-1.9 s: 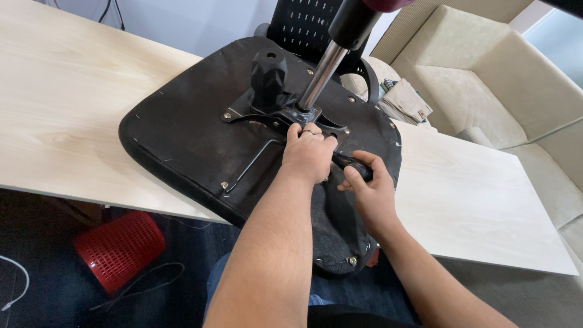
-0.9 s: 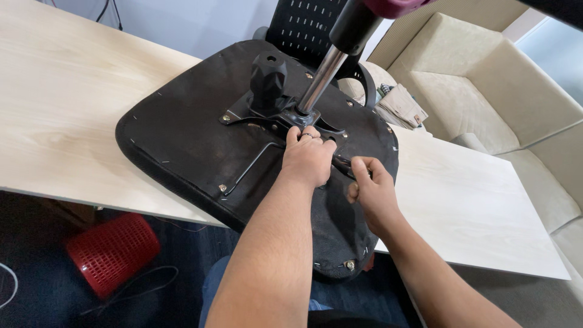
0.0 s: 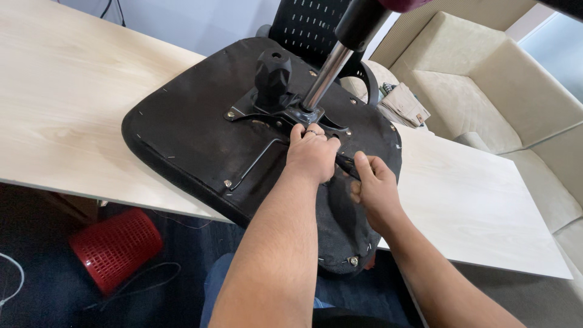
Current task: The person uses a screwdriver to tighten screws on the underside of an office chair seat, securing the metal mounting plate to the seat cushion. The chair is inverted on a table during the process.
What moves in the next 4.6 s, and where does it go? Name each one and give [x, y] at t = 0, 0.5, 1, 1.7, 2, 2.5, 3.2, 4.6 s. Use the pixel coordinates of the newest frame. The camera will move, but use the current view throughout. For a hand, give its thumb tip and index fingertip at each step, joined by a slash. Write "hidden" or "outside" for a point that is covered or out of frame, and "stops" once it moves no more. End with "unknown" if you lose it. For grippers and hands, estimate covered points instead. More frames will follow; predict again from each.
black-handled screwdriver: [345, 162] [349, 158] [347, 158] [379, 163] [395, 158] [386, 151] [371, 146] [370, 146]
left hand: [326, 161]/[329, 153] [329, 158]/[333, 150] [328, 159]/[331, 150] [322, 165]/[330, 153] [324, 170]/[327, 174] stops
right hand: [358, 157]/[353, 163] [373, 151]/[366, 158] [358, 159]/[361, 154] [414, 157]/[417, 155] [434, 143]/[445, 134] [404, 137]/[416, 117] [382, 135]/[383, 119] [377, 130]/[394, 125]

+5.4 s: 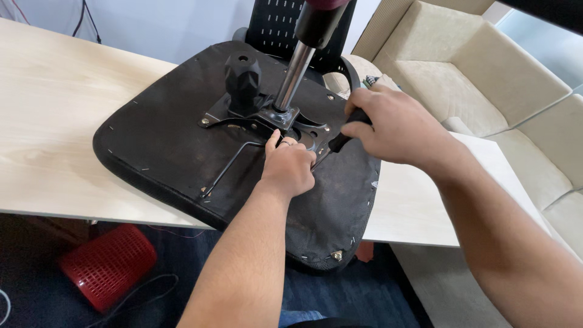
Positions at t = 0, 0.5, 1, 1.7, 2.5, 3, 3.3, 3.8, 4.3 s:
right hand: [347, 128]/[352, 113] [341, 126]/[344, 109] [343, 128]/[348, 111] [340, 122]/[354, 114] [352, 134]/[341, 112] [348, 137]/[350, 116] [339, 128]/[348, 124] [353, 134]/[348, 118] [352, 135]/[352, 111]

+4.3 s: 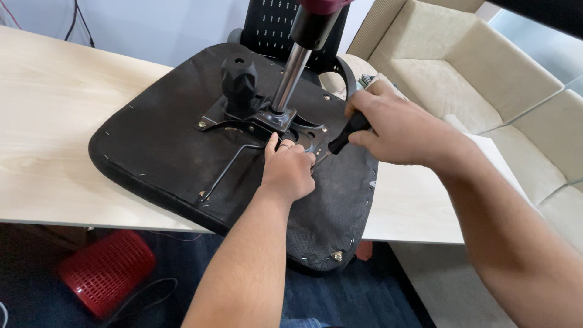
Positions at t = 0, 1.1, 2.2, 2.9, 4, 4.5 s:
black-handled screwdriver: [339, 142] [332, 149] [350, 156] [368, 139] [349, 157] [343, 161]
left hand: [305, 171]/[308, 170] [306, 171]/[308, 170] [304, 171]/[307, 169] [307, 168]/[310, 152] [316, 166]/[320, 145] [317, 162]/[319, 146]
right hand: [351, 137]/[350, 113] [337, 134]/[354, 127] [360, 144]/[380, 141] [391, 129]/[401, 137] [357, 169]/[370, 151] [349, 179]/[364, 156]

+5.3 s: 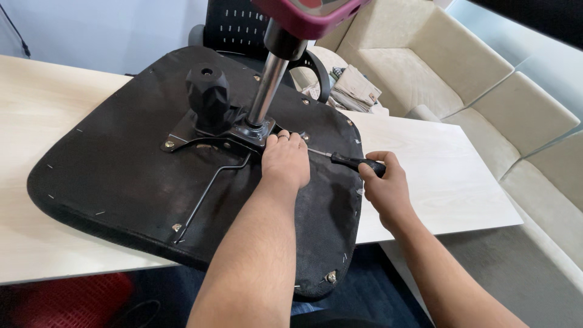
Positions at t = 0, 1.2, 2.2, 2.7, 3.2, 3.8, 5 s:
black-handled screwdriver: [342, 160] [310, 168] [321, 163] [322, 164] [319, 165] [314, 166] [313, 168]
left hand: [297, 162]/[297, 144] [294, 162]/[297, 159] [292, 166]/[301, 152] [294, 161]/[295, 145] stops
right hand: [360, 166]/[366, 158] [320, 155]/[308, 163] [350, 159]/[344, 157] [356, 163]/[357, 160] [345, 163]/[342, 162] [328, 167]/[330, 160] [327, 183]/[331, 168]

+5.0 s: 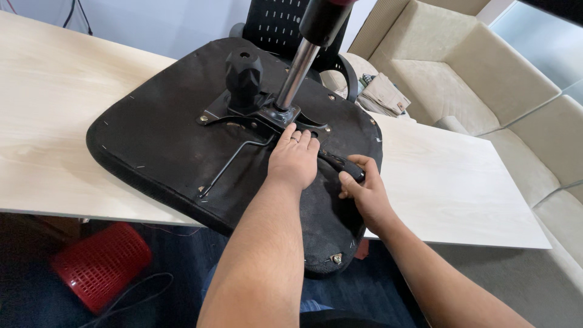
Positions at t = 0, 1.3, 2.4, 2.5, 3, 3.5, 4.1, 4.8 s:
right hand: [342, 173]/[347, 161] [336, 173]/[343, 163] [340, 172]/[344, 160] [341, 170]/[343, 162] [343, 166]/[343, 160] [337, 171]/[340, 157] [342, 166]/[337, 175] [333, 178]/[342, 157]

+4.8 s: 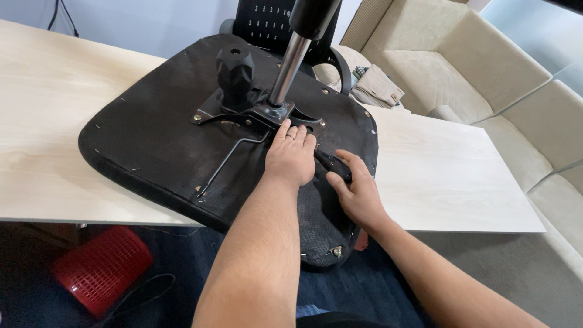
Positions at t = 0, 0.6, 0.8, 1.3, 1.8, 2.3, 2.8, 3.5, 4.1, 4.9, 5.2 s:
black-handled screwdriver: [325, 158] [326, 161] [325, 163] [327, 162] [325, 163] [323, 164] [324, 165] [324, 165] [321, 157] [319, 179] [284, 169]
left hand: [310, 147]/[309, 137] [310, 147]/[310, 134] [310, 147]/[310, 136] [311, 150]/[311, 140] [312, 147]/[312, 139] [312, 148]/[310, 140] [311, 148]/[311, 139] [312, 151]/[311, 142] [273, 130]/[272, 117] [243, 159]/[241, 146] [261, 141]/[243, 129]
right hand: [330, 173]/[339, 152] [329, 170]/[339, 156] [338, 163]/[333, 169] [339, 158]/[332, 171] [334, 163]/[333, 161] [333, 166]/[332, 166] [337, 165]/[332, 163] [320, 178]/[330, 163] [330, 173]/[336, 162] [340, 193]/[339, 184] [300, 179]/[296, 175]

